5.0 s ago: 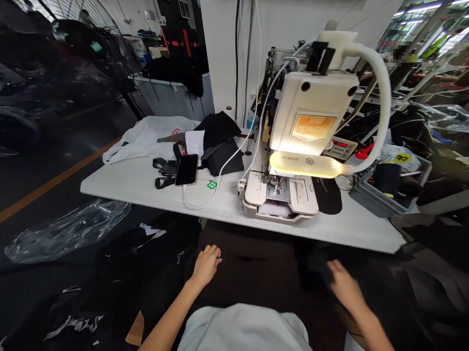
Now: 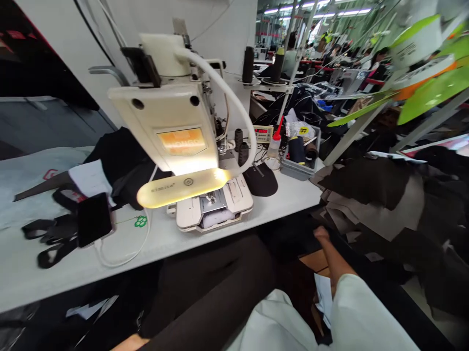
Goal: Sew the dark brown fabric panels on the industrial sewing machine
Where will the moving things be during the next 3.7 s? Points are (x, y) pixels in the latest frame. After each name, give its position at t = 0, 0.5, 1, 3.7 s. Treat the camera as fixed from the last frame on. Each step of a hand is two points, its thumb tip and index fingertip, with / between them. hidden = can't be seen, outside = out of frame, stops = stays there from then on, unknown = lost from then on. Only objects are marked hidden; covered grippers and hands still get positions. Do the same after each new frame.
dark brown fabric panel: hidden (201, 322) (204, 326) (265, 280)
right hand: (306, 226)/(308, 224) (220, 298)/(203, 283) (239, 284)/(246, 282) unknown

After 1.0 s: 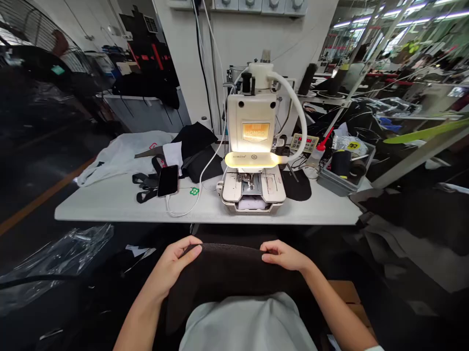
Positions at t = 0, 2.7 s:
dark brown fabric panel: (231, 273) (291, 245)
left hand: (205, 246)/(204, 252) (235, 219)/(228, 218)

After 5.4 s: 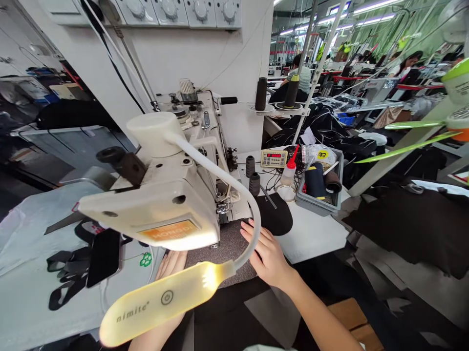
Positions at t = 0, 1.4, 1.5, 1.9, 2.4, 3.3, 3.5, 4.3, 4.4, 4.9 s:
dark brown fabric panel: (231, 268) (227, 280) (228, 282) (223, 286) stops
right hand: (251, 248)/(239, 231) (251, 248)/(239, 233) (251, 249)/(239, 233) (251, 251)/(240, 235) (252, 255)/(241, 237) (249, 256)/(241, 237) (248, 255)/(240, 235) (247, 255)/(239, 235) (247, 257)/(239, 240) (245, 263)/(239, 238)

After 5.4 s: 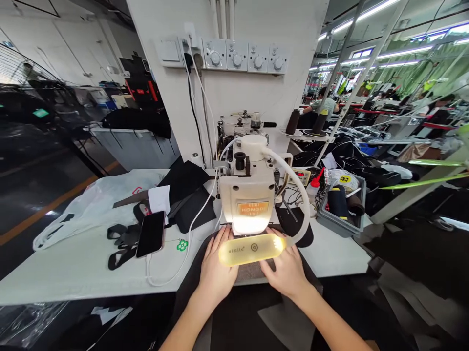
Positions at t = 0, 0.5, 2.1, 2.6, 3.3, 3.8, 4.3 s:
dark brown fabric panel: (251, 276) (239, 267) (250, 274) stops
right hand: (262, 258)/(261, 237) (262, 259)/(260, 237) (270, 254)/(268, 233) (271, 255)/(268, 233) (271, 254)/(269, 233) (272, 255)/(268, 237) (272, 259)/(268, 244)

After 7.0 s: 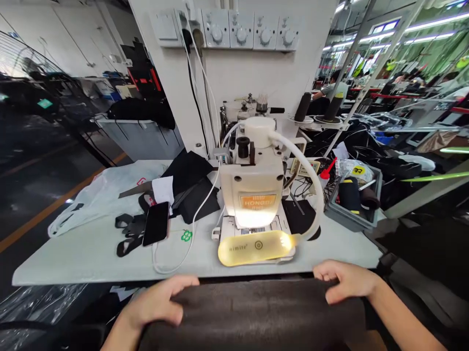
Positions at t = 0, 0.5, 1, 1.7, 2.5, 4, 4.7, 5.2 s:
dark brown fabric panel: (253, 314) (237, 330) (232, 314) (230, 324) (247, 330) (255, 269) (258, 264) (257, 265)
left hand: (186, 315)/(199, 301) (148, 342)/(142, 344) (186, 278)/(186, 272) outside outside (221, 231)/(211, 234) (224, 253)/(226, 228) (222, 252)/(225, 228)
right hand: (325, 302)/(325, 289) (318, 285)/(325, 288) (285, 259)/(284, 252) (262, 325)/(257, 310) (267, 309)/(263, 304) (275, 217)/(285, 224) (279, 246)/(273, 223) (279, 246)/(273, 222)

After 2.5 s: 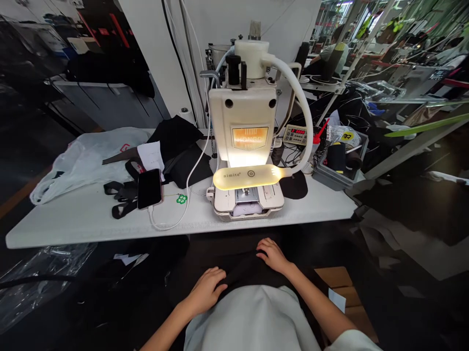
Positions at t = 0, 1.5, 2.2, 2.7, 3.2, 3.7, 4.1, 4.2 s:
dark brown fabric panel: (242, 268) (248, 218) (250, 213) stops
left hand: (226, 284)/(224, 288) (215, 190)/(205, 193) (219, 207)/(220, 185) (217, 208)/(218, 186) (215, 209)/(215, 187) stops
right hand: (258, 254)/(255, 251) (266, 174)/(275, 180) (270, 198)/(265, 179) stops

